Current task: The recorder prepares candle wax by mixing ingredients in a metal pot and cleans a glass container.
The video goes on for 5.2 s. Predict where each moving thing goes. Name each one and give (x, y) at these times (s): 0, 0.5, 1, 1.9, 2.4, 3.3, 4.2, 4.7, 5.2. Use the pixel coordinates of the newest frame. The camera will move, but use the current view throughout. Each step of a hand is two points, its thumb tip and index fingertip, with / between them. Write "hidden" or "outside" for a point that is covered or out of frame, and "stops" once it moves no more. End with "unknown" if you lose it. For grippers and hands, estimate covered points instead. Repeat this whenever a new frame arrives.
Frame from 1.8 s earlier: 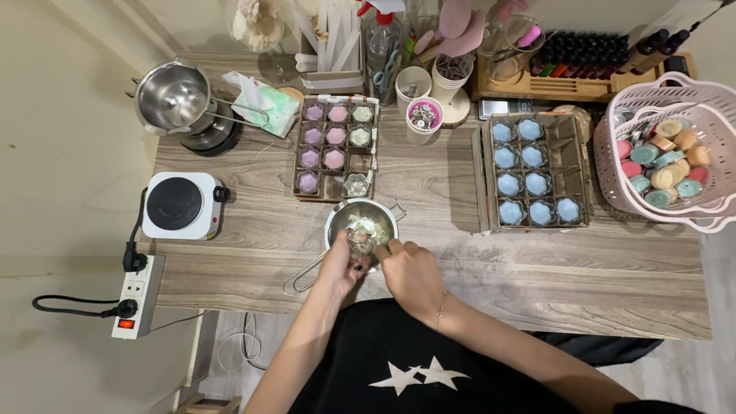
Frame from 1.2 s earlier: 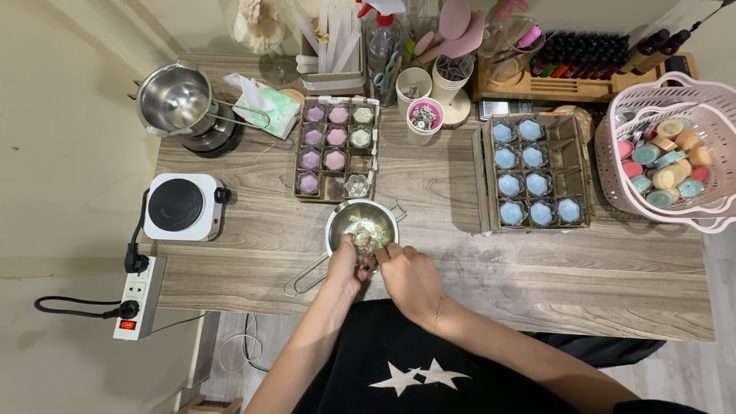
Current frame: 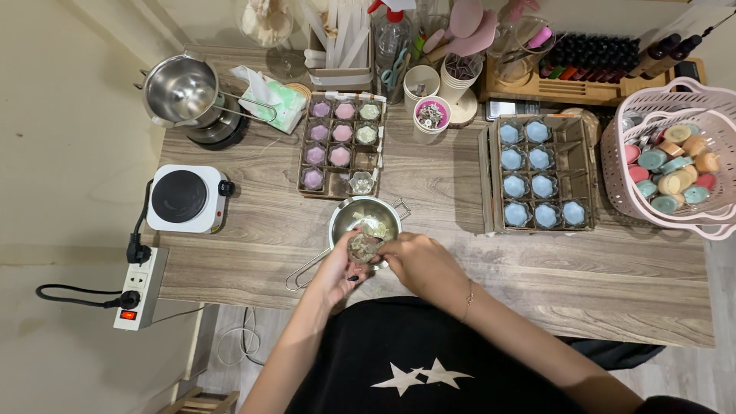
small clear glass candle cup: (363, 247) (362, 245) (361, 248) (358, 246) (355, 242) (359, 233) (356, 236) (357, 240) (355, 228)
left hand: (356, 229)/(374, 244) (353, 233)/(369, 239) (353, 231)/(370, 242) (347, 234)/(362, 243) (344, 226)/(359, 232) (346, 218)/(365, 225) (342, 223)/(361, 227) (348, 224)/(359, 231) (344, 215)/(356, 220)
right hand: (386, 258)/(379, 255) (388, 256)/(380, 253) (386, 259)/(381, 256) (381, 264)/(373, 252) (382, 255)/(373, 244) (384, 256)/(377, 244) (383, 253)/(375, 243) (382, 252)/(372, 243) (382, 250)/(369, 233)

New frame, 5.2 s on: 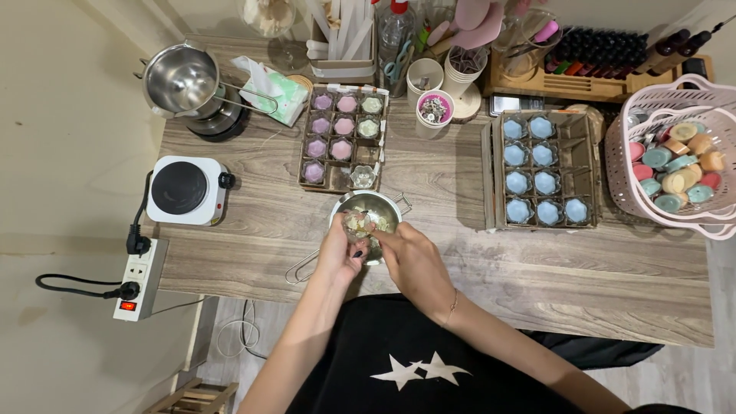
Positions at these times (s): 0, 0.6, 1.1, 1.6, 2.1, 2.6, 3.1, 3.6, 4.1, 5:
small clear glass candle cup: (358, 224) (359, 230) (354, 231) (355, 230) (348, 241) (357, 236) (364, 233) (361, 221) (353, 221) (362, 227)
small metal scraper with cream handle: hidden hidden hidden hidden (406, 236) (395, 240) (382, 235) stops
left hand: (346, 211)/(358, 216) (344, 216)/(359, 223) (345, 217)/(356, 221) (346, 219)/(361, 223) (338, 225)/(355, 233) (339, 218)/(361, 223) (344, 215)/(365, 219) (339, 211)/(359, 208) (329, 213)/(349, 207) (343, 213)/(357, 211)
right hand: (384, 247)/(372, 229) (387, 250)/(374, 234) (388, 248)/(376, 234) (386, 243)/(378, 228) (407, 238)/(403, 230) (403, 248)/(394, 238) (385, 251)/(385, 246) (379, 258)/(381, 250) (387, 240)/(384, 231) (392, 242)/(388, 234)

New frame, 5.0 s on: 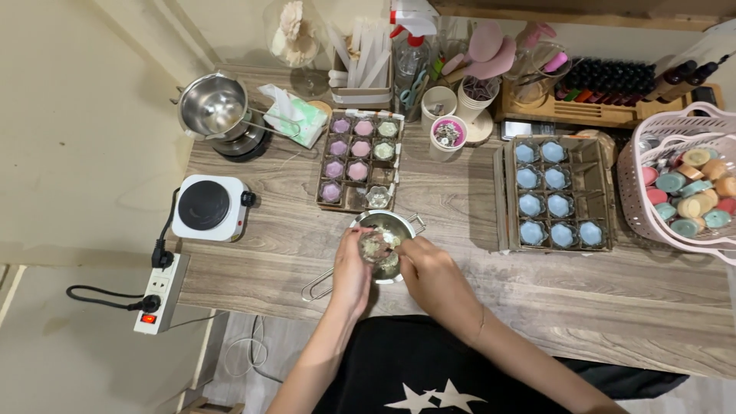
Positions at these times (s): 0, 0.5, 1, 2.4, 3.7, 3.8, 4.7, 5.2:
small clear glass candle cup: (375, 245) (366, 236) (372, 236) (374, 239) (357, 252) (359, 251) (366, 237) (370, 246)
small metal scraper with cream handle: (397, 250) (395, 245) hidden (394, 239) (391, 261) (391, 260) (422, 239) (419, 249)
left hand: (357, 232)/(370, 230) (342, 225)/(362, 218) (353, 225)/(364, 221) (364, 225)/(383, 227) (350, 230)/(365, 234) (352, 230)/(367, 233) (347, 221)/(362, 223) (352, 230)/(367, 233)
right hand: (404, 259)/(400, 252) (400, 261)/(399, 255) (409, 257)/(405, 252) (406, 251)/(401, 242) (394, 266)/(392, 262) (396, 266)/(395, 263) (424, 246)/(421, 240) (438, 266)/(430, 256)

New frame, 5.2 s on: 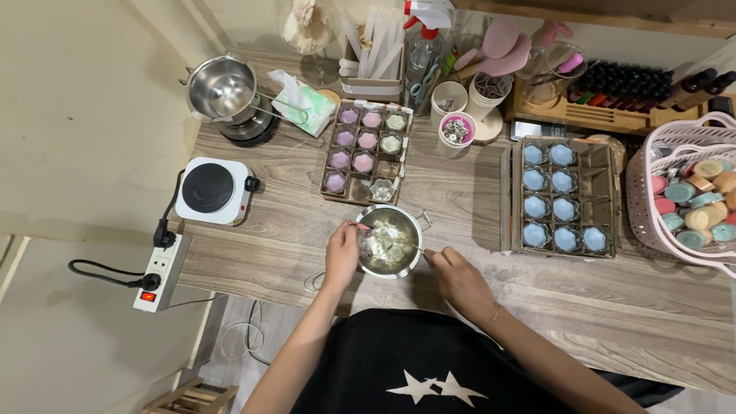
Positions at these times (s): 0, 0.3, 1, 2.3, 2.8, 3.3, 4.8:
small metal scraper with cream handle: (417, 248) (420, 251) (388, 252) (390, 259) (399, 259) (407, 268) (394, 268)
left hand: (351, 225)/(366, 230) (348, 226)/(362, 227) (355, 223)/(374, 235) (351, 231)/(366, 232) (351, 236)/(349, 242) (346, 237)/(366, 238) (358, 234)/(375, 243)
right hand: (435, 266)/(428, 256) (429, 261)/(424, 253) (397, 268)/(387, 256) (393, 288)/(383, 275) (409, 280)/(404, 267) (414, 288)/(408, 266) (393, 280)/(391, 261)

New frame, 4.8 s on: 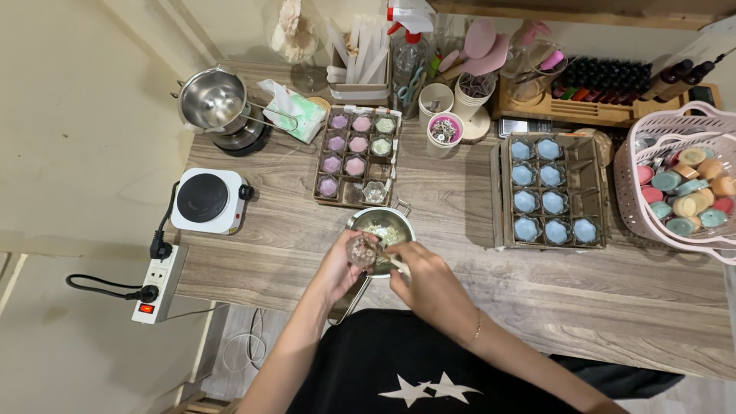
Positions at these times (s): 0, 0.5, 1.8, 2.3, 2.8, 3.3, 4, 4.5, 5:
small clear glass candle cup: (362, 251) (364, 247) (351, 242) (354, 239) (369, 236) (368, 238) (344, 235) stops
small metal scraper with cream handle: (392, 261) (383, 253) (372, 250) (379, 249) (386, 248) (393, 247) (398, 243) (415, 244) (416, 246)
left hand: (356, 231)/(373, 239) (355, 227)/(374, 233) (337, 226)/(357, 227) (339, 224)/(354, 225) (358, 221)/(365, 222) (358, 223)/(360, 223) (328, 223)/(347, 222) (332, 227)/(352, 222) (339, 229)/(350, 230)
right hand: (391, 272)/(389, 254) (387, 266)/(386, 255) (378, 268)/(374, 257) (394, 256)/(377, 234) (400, 255)/(382, 237) (408, 260)/(395, 246) (412, 251)/(403, 240) (422, 249)/(419, 246) (425, 252)/(421, 247)

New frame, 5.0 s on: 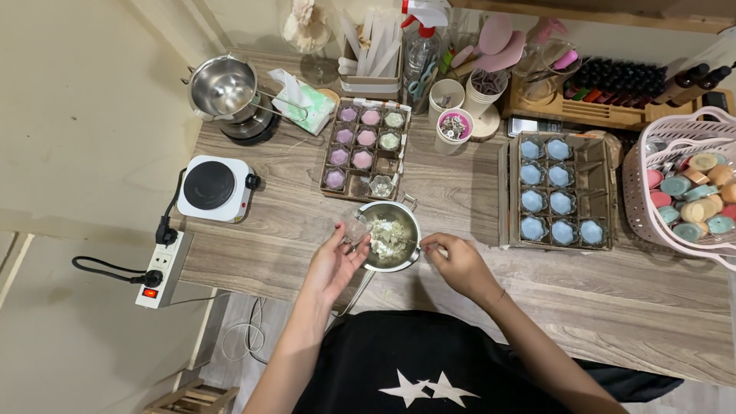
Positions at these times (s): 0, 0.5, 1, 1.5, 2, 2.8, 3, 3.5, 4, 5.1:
small clear glass candle cup: (352, 228) (351, 237) (343, 242) (335, 244) (339, 255) (301, 235) (287, 231) (252, 225) (242, 242) (248, 247)
small metal scraper with cream handle: (419, 244) (406, 253) (404, 248) (396, 259) stops
left hand: (342, 225)/(353, 226) (339, 234)/(356, 235) (323, 237)/(346, 233) (313, 241)/(339, 232) (313, 251)/(343, 242) (280, 220)/(312, 227) (266, 215)/(302, 221) (227, 216)/(265, 214) (217, 232)/(259, 238) (223, 239)/(261, 235)
right hand: (428, 250)/(424, 246) (408, 258)/(406, 251) (405, 250)/(410, 245) (403, 296)/(401, 286) (387, 299)/(385, 278) (413, 289)/(416, 286) (422, 264)/(425, 263) (382, 256)/(385, 255) (357, 274)/(361, 261) (367, 291)/(368, 282)

